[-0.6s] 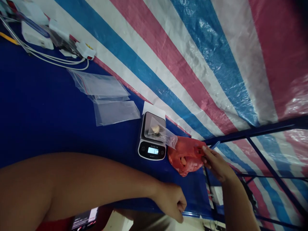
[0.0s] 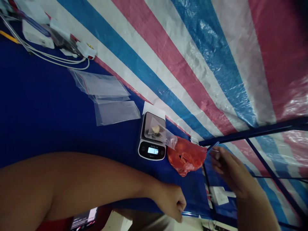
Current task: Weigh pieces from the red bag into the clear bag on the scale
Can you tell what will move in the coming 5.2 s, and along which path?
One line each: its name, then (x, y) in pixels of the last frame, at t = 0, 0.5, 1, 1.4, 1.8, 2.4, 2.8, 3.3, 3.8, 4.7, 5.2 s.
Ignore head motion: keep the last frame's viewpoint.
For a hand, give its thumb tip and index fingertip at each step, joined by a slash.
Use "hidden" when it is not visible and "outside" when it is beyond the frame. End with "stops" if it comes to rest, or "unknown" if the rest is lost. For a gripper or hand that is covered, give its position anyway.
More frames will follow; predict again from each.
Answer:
dark round dried slice: (215, 155) (191, 144) (193, 142) (179, 149) (178, 151) (177, 139) (183, 144) (176, 135) (163, 133) stops
right hand: (217, 148)/(212, 151) (189, 145)/(189, 137) (188, 141)/(189, 145) (177, 146)/(178, 153) (176, 147)/(174, 153) (177, 133)/(174, 140) (181, 141)/(181, 142) (176, 136)/(179, 137) (173, 135)/(173, 137) (187, 137)/(187, 145) (185, 137)/(182, 140)

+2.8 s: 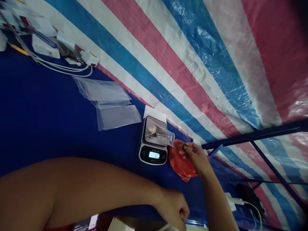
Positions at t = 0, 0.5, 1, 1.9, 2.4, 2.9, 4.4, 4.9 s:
red plastic bag: (183, 162) (183, 162) (183, 162) (183, 162) (183, 162) (183, 162) (186, 160) (189, 159)
dark round dried slice: (185, 148) (177, 139) (164, 136) stops
right hand: (182, 145)/(183, 146) (177, 139)/(181, 140) (174, 139)/(174, 140) (189, 140)/(189, 149) (186, 141)/(184, 144) (184, 140)/(181, 143) (208, 167)/(208, 168) (196, 148)/(191, 147)

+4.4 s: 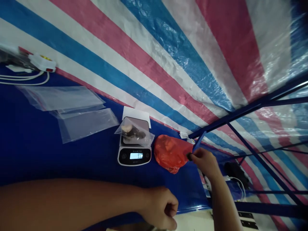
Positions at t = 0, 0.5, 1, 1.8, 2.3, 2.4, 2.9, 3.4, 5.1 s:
pale and dark dried piece: hidden hidden hidden (182, 156) (200, 172) (193, 163) (149, 135) (141, 137) (155, 136)
left hand: outside/(170, 219) outside/(170, 217) (173, 230)/(169, 217) (174, 229)/(170, 217) (175, 230)/(170, 217) outside/(170, 218) (171, 230)/(169, 219) (170, 228)/(169, 219) (170, 223)/(170, 218)
right hand: (192, 155)/(193, 156) (178, 141)/(173, 140) unknown

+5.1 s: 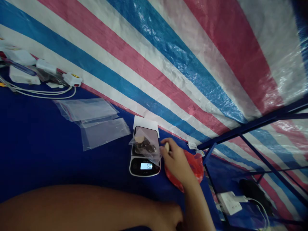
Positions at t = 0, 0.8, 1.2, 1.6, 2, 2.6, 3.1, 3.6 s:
clear plastic bag with dried pieces: (145, 145) (142, 143) (141, 141) (136, 144) (136, 144) (136, 144) (134, 143) (139, 137)
pale and dark dried piece: (167, 148) (159, 158) (159, 154) (216, 167) (215, 164) (156, 147) (143, 144) (144, 135)
right hand: (164, 148)/(161, 145) (160, 163)/(148, 146) (161, 159)/(149, 147) (211, 169)/(206, 157) (202, 163)/(200, 158) (156, 145)/(154, 140) (151, 137)/(151, 139) (146, 128)/(147, 127)

